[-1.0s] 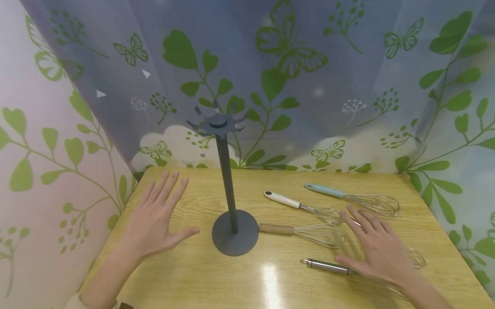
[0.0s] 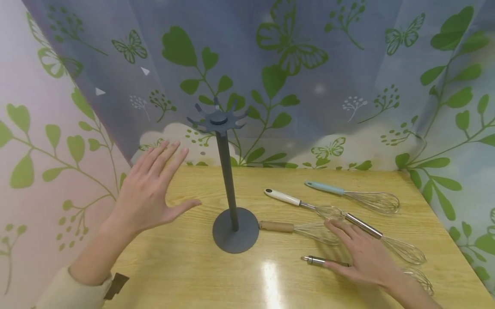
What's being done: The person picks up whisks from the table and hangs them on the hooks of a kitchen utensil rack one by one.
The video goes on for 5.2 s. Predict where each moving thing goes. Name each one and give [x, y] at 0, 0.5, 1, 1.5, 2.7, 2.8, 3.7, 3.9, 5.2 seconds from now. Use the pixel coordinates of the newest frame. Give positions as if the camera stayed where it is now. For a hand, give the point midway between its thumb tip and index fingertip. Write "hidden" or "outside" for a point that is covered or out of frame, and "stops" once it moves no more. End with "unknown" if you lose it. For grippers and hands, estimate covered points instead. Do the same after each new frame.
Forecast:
left hand: [195, 174] [193, 156] [191, 142] [197, 131] [204, 129] [204, 129] stops
right hand: [320, 238] [316, 243] [313, 247] [308, 250] [310, 254] [310, 255] [311, 256] [311, 256] [307, 245]

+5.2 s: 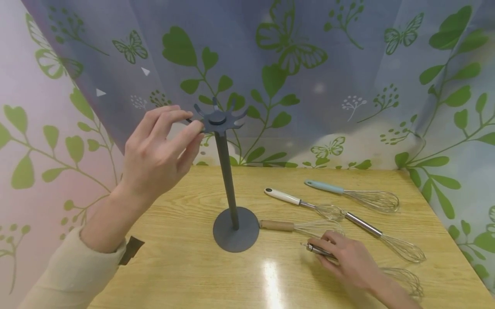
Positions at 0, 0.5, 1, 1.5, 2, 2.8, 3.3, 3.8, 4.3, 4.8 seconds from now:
large steel-handled whisk: [359, 264] [355, 261] [350, 260] [344, 257] [336, 253] [322, 248] [312, 245] [301, 240] [288, 234] [281, 231]
right hand: [307, 244] [307, 240] [306, 236] [301, 232] [294, 230] [287, 223] [281, 219] [273, 215] [265, 209] [260, 203]

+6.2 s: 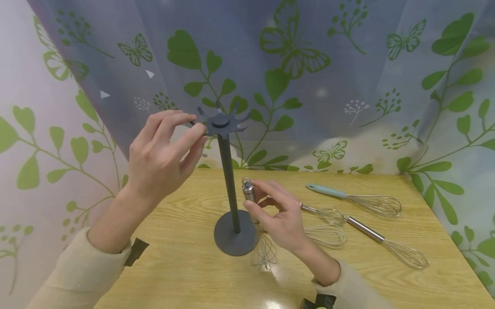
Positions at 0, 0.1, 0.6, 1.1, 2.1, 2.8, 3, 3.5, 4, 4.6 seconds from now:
large steel-handled whisk: [258, 225] [257, 223] [251, 217] [243, 212] [233, 204] [233, 201] [232, 200] [232, 200] [233, 198] [233, 195]
right hand: [246, 191] [246, 189] [241, 180] [236, 174] [227, 162] [227, 157] stops

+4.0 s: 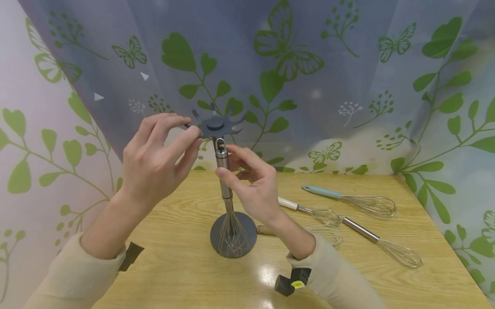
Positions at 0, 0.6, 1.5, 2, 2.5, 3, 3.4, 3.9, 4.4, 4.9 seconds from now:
right hand: [223, 159] [222, 159] [222, 157] [223, 159] [225, 163] [236, 168] [244, 171] [251, 172] [254, 177] [254, 189]

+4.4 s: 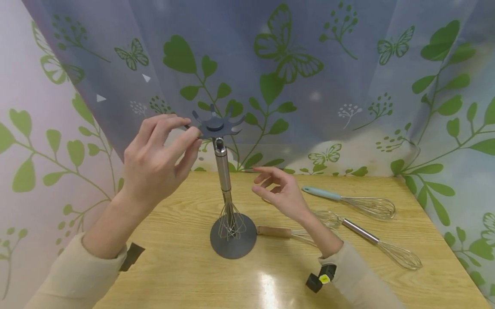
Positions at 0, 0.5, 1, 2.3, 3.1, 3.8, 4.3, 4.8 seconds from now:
right hand: [254, 178] [254, 190] [256, 200] [262, 210] [268, 219] [272, 222] [272, 225] [271, 229]

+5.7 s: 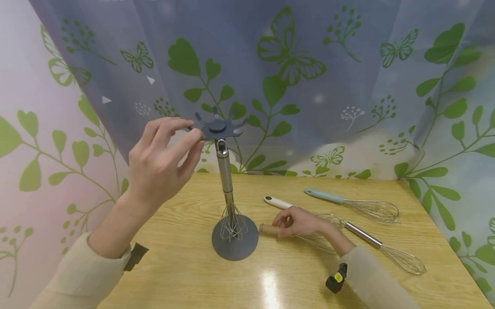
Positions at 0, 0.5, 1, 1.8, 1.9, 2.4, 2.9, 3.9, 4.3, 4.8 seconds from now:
wooden-handled whisk: [298, 234] [296, 232] [293, 229] [292, 226] [291, 225] [290, 221] [287, 219] [283, 217] [282, 216] [278, 213]
right hand: [275, 228] [274, 224] [273, 218] [272, 211] [272, 210] [272, 207] [272, 203] [271, 199] [270, 197] [269, 195]

